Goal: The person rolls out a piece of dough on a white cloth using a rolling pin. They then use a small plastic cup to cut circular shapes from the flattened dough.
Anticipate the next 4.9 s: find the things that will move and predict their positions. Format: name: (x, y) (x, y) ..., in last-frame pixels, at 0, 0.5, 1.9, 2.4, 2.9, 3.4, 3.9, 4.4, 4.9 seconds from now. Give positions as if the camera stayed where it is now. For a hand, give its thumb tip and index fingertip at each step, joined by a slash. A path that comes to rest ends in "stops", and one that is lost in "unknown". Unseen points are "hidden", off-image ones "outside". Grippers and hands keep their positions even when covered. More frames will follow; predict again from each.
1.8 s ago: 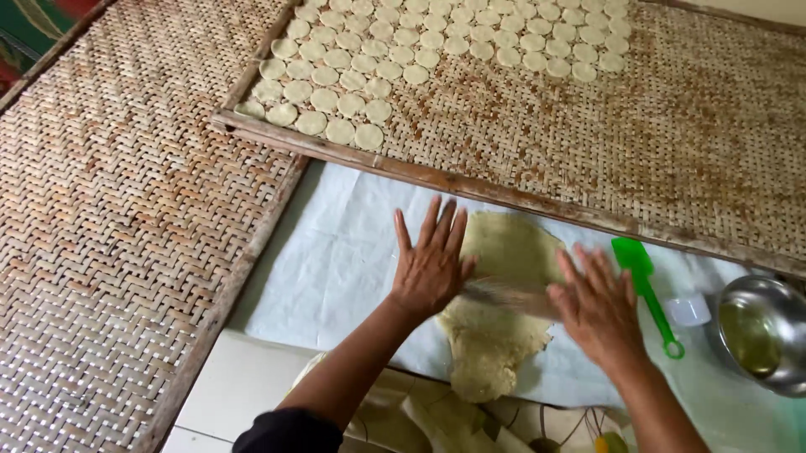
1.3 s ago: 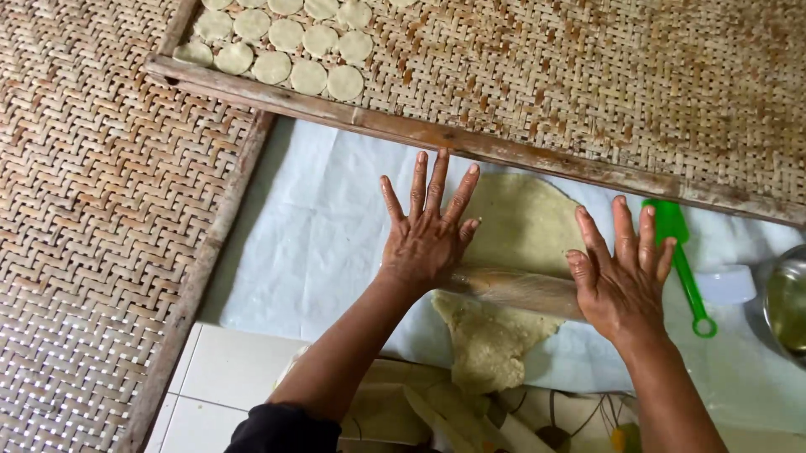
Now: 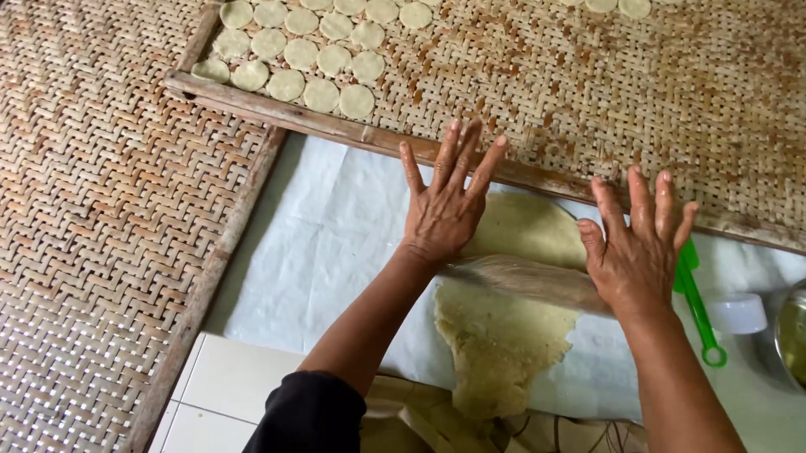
plastic-wrapped wooden rolling pin: (531, 279) (503, 347) (513, 220) (500, 279) (523, 259) (521, 214) (525, 198) (518, 212) (522, 248)
left hand: (478, 187)/(498, 138) (453, 320)/(451, 286) (465, 157)/(462, 108) (449, 255)/(423, 206) (459, 223)/(447, 166) (473, 155)/(466, 105) (479, 132)/(470, 85) (474, 163)/(462, 111) (464, 239)/(443, 182)
right hand: (580, 224)/(597, 182) (556, 352)/(558, 306) (567, 183)/(576, 147) (550, 286)/(569, 237) (576, 269)/(604, 223) (586, 186)/(607, 144) (587, 159)/(607, 117) (577, 190)/(593, 145) (579, 267)/(609, 218)

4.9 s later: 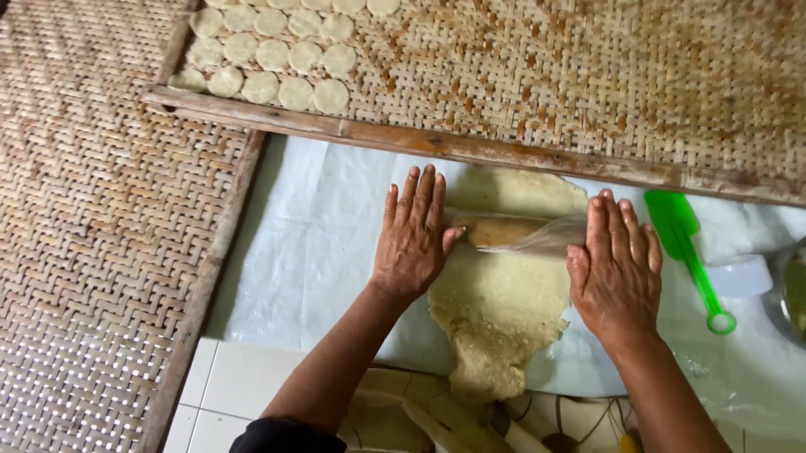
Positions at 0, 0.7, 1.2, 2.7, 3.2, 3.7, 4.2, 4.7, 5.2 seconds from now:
plastic-wrapped wooden rolling pin: (516, 234) (505, 242) (501, 262) (502, 311) (509, 317) (504, 323) (505, 325) (500, 300) (505, 337)
left hand: (461, 229)/(436, 176) (458, 177)/(445, 126) (430, 232)/(439, 166) (436, 269)/(437, 216) (448, 279)/(444, 224) (453, 264)/(443, 211) (450, 276)/(445, 223) (451, 238)/(448, 191) (465, 352)/(436, 291)
right hand: (573, 250)/(599, 200) (559, 200)/(567, 160) (567, 246)/(564, 196) (569, 292)/(571, 245) (576, 302)/(590, 252) (562, 292)/(573, 243) (564, 300)/(572, 253) (558, 260)/(564, 218) (556, 365)/(573, 312)

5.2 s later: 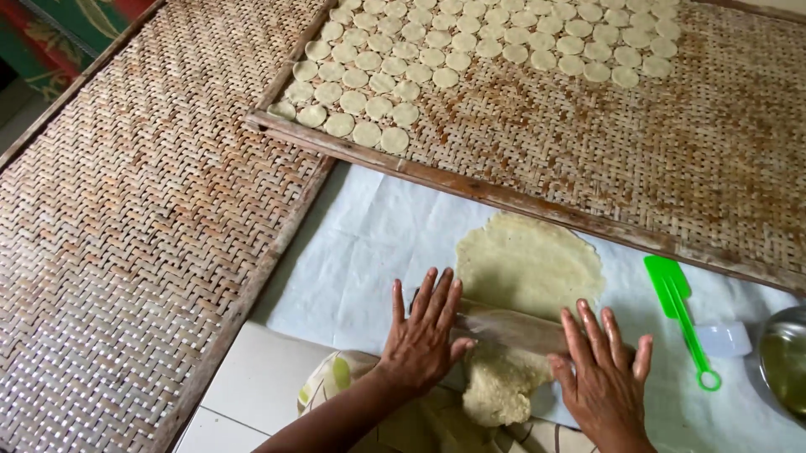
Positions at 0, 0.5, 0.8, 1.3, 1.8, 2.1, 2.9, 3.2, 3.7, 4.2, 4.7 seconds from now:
plastic-wrapped wooden rolling pin: (510, 330) (520, 231) (517, 245) (510, 303) (502, 309) (513, 278) (520, 263) (525, 311) (510, 311) (394, 283) (298, 274)
left hand: (474, 341)/(455, 282) (490, 170)/(488, 130) (491, 193)/(488, 151) (453, 307)/(452, 258) (441, 302)/(459, 269) (474, 285)/(467, 231) (479, 269)/(473, 219) (451, 342)/(465, 297) (498, 328)/(513, 283) (400, 289)/(400, 261) (312, 281)/(287, 249)
right hand: (552, 361)/(568, 314) (561, 183)/(573, 155) (545, 208)/(560, 178) (522, 322)/(550, 277) (546, 346)/(544, 297) (540, 305)/(560, 263) (537, 284)/(567, 238) (539, 383)/(566, 330) (559, 351)/(553, 306) (674, 342)/(721, 296) (693, 345)/(718, 299)

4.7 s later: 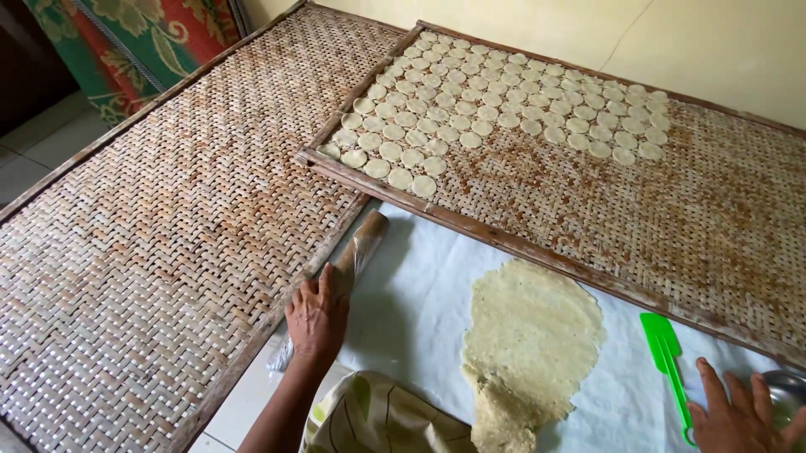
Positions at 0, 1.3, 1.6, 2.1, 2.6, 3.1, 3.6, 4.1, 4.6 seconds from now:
plastic-wrapped wooden rolling pin: (331, 289) (337, 264) stops
small translucent plastic cup: hidden (650, 315) (564, 278) (509, 263) (504, 263) (503, 258) (513, 268) (518, 270) (514, 263)
left hand: (343, 298)/(325, 265) (411, 280)/(413, 255) (400, 265)/(388, 252) (389, 247)/(378, 234) (391, 246)/(382, 233) (392, 246)/(385, 232) (415, 254)/(410, 239) (447, 265)/(440, 245) (452, 253)/(448, 239)
right hand: (687, 406)/(708, 362) (667, 319)/(653, 292) (557, 297)/(568, 263) (508, 278)/(499, 245) (505, 279)/(496, 246) (516, 273)/(492, 251) (522, 284)/(508, 255) (520, 283)/(516, 253) (522, 279)/(501, 248)

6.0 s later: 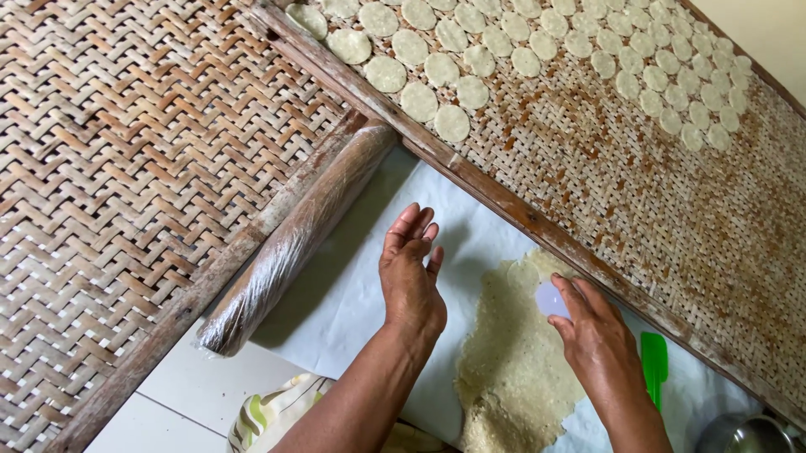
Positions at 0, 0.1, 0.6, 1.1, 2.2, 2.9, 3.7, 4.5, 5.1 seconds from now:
small translucent plastic cup: (553, 298) (554, 300) (556, 298) (560, 297) (564, 301) (626, 338) (592, 319) stops
left hand: (422, 238)/(419, 207) (427, 244)/(422, 207) (434, 244)/(428, 211) (438, 248)/(434, 214) (447, 246)/(444, 214) (441, 237)/(434, 202) (445, 235)/(439, 204) (455, 242)/(440, 207) (460, 241)/(445, 206)
right hand: (555, 324)/(559, 281) (557, 327)/(559, 283) (550, 319)/(575, 279) (550, 311)/(582, 278) (558, 314)/(574, 277) (618, 360)/(632, 314) (592, 339)/(602, 302) (588, 335)/(603, 300) (584, 327)/(599, 293)

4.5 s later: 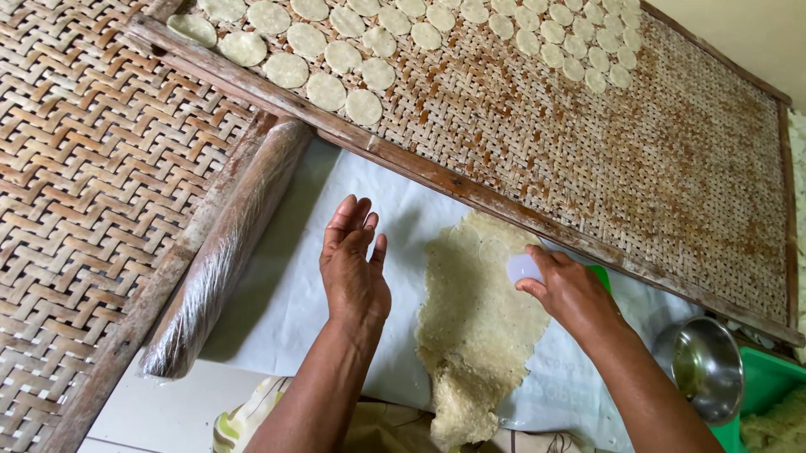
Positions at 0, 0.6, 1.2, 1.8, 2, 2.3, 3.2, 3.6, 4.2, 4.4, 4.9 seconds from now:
small translucent plastic cup: (524, 269) (523, 266) (587, 297) (557, 295) (554, 293) (551, 288) (551, 286) (544, 292) (551, 290) (583, 287) (520, 280)
left hand: (370, 228)/(352, 197) (376, 226)/(357, 195) (372, 228)/(352, 197) (371, 227)/(352, 197) (371, 227)/(352, 197) (370, 228)/(349, 197) (371, 227)/(349, 196) (373, 226)/(351, 196) (370, 228)/(351, 197) (364, 228)/(350, 199) (327, 225)/(310, 191)
right hand: (524, 285)/(532, 250) (520, 278)/(527, 244) (586, 322)/(589, 276) (564, 320)/(554, 279) (563, 316)/(553, 277) (555, 308)/(554, 267) (551, 297)/(575, 264) (555, 313)/(537, 281) (545, 308)/(547, 270) (589, 302)/(591, 268) (521, 309)/(524, 254)

